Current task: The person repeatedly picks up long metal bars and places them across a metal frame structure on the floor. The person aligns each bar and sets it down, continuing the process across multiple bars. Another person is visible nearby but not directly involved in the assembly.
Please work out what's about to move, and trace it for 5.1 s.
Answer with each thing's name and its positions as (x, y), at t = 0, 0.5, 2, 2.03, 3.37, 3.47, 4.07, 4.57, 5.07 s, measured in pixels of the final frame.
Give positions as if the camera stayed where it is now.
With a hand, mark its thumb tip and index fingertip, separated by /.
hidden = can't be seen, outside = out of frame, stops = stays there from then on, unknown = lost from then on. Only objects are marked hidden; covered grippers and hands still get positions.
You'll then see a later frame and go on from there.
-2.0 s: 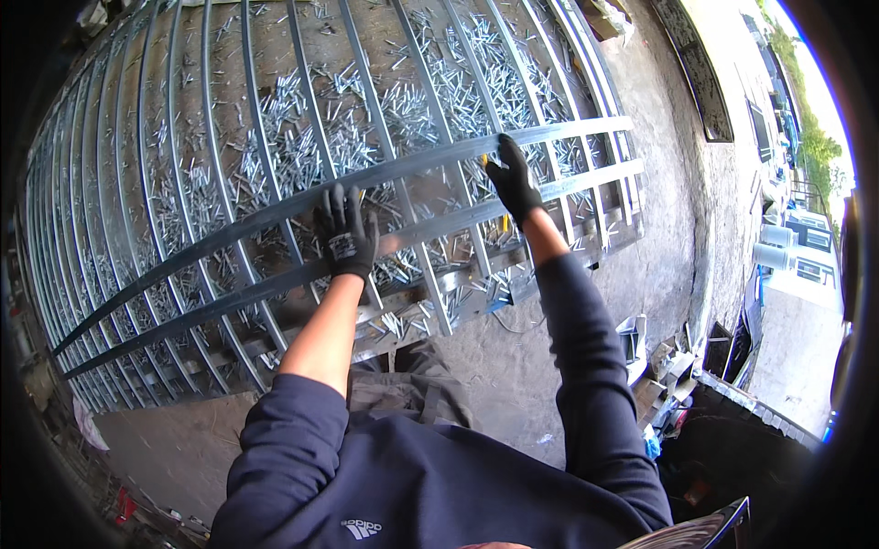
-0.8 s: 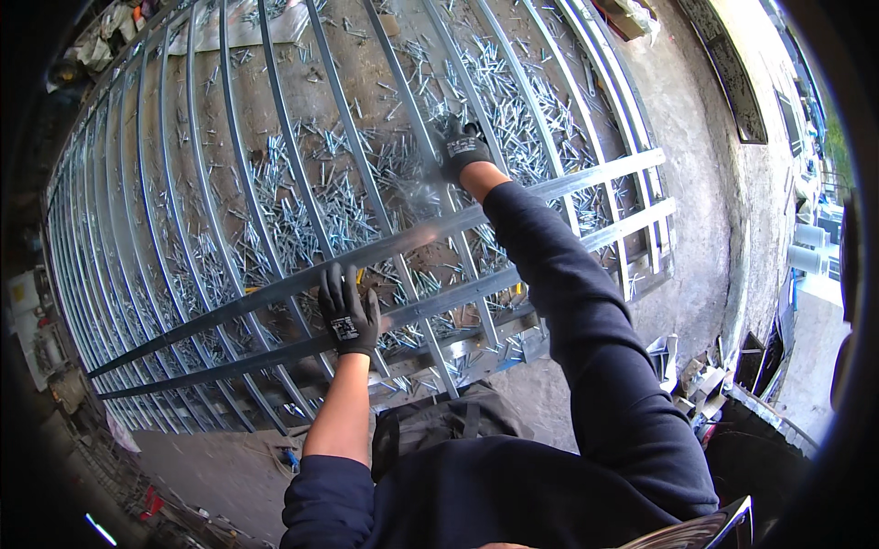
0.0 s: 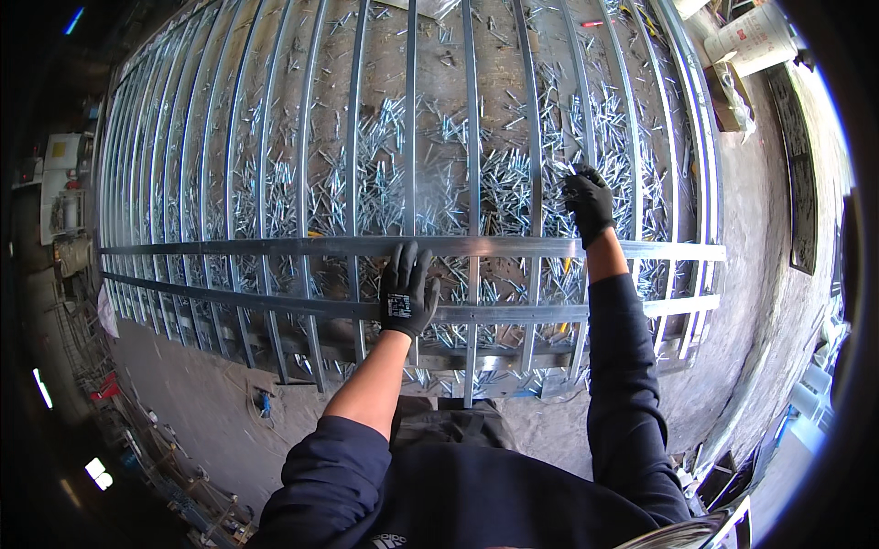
handful of silver rivets: (569, 173) (574, 167) (136, 397) (134, 395) (98, 311) (98, 309) (88, 278) (111, 313) (121, 321)
left hand: (435, 281)/(428, 252) (435, 280)/(428, 251) (143, 397)/(140, 395) (140, 392)/(138, 391) (107, 305)/(105, 302) (102, 300)/(101, 299) (91, 275)/(91, 273) (112, 303)/(113, 302) (122, 313)/(123, 316)
right hand: (576, 178)/(574, 176) (568, 162)/(571, 160) (139, 408)/(138, 403) (135, 405)/(134, 400) (93, 325)/(88, 318) (93, 317)/(90, 310) (84, 279)/(82, 270) (106, 273)/(109, 272) (111, 269)/(114, 271)

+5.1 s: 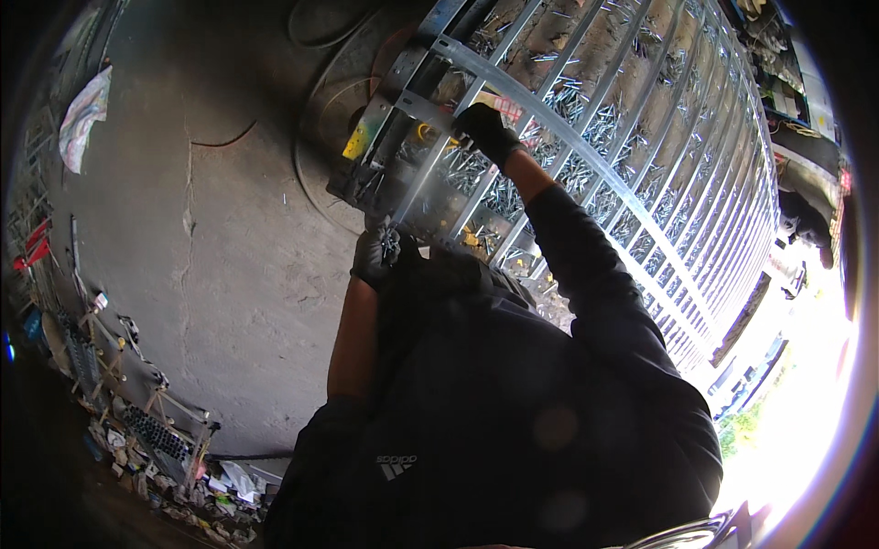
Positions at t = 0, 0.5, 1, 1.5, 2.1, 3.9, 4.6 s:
handful of silver rivets: (389, 243) (394, 245) (400, 241) (401, 238) (402, 234) hidden (478, 237)
single silver rivet: (456, 129) (458, 124) (451, 115) (451, 115) (441, 113) hidden hidden
left hand: (383, 219)/(389, 231) (386, 215)/(395, 229) (392, 213)/(399, 217) (407, 190)/(412, 193) (400, 204)/(404, 212) (428, 211)/(436, 210) (497, 210)/(500, 209)
right hand: (459, 123)/(456, 130) (463, 127)/(459, 126) (454, 123)/(460, 116) (454, 122)/(459, 118) (442, 119)/(446, 114) (485, 190)/(488, 187) (488, 215)/(488, 213)

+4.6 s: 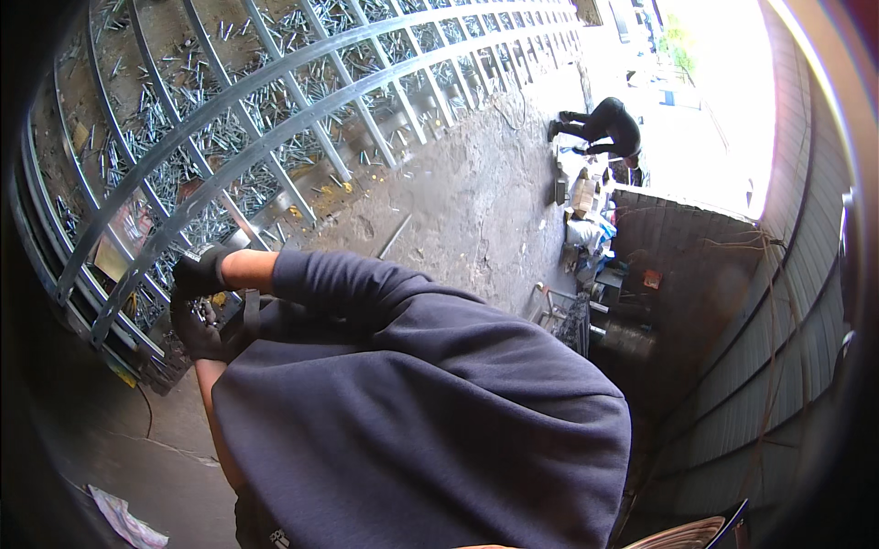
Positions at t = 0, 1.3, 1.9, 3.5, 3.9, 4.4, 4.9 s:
handful of silver rivets: (202, 313) hidden (241, 285) hidden (354, 301) (390, 194) (378, 165)
left hand: (181, 287)/(186, 276) (248, 295)/(253, 296) (229, 268)/(233, 268) (273, 275)/(289, 274) (361, 278)/(373, 271) (375, 165)/(392, 175) (360, 140)/(376, 146)
right hand: (185, 295)/(190, 285) (181, 215)/(189, 209) (163, 227)/(175, 212) (292, 306)/(285, 300) (353, 292)/(353, 277) (513, 228)/(508, 224) (525, 163)/(519, 154)

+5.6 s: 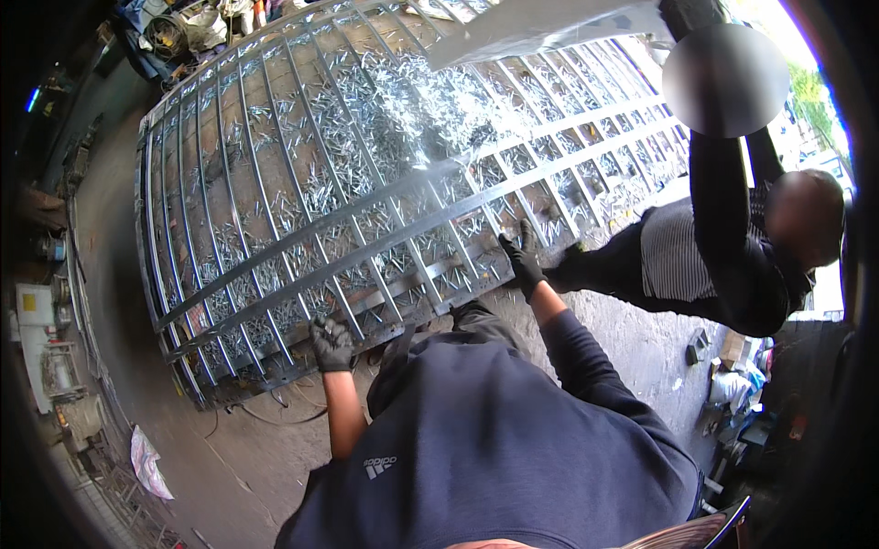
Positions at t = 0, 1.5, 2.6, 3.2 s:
handful of silver rivets: (330, 329) hidden hidden (425, 335)
heap of silver rivets: (437, 110) (435, 62) (410, 58) (396, 95)
left hand: (313, 317)/(321, 324) (378, 346)/(390, 343) (398, 341)/(410, 339) (411, 337)/(422, 335)
right hand: (499, 244)/(522, 222) (434, 107)/(436, 85) (410, 82)/(403, 68) (409, 138)/(401, 114)

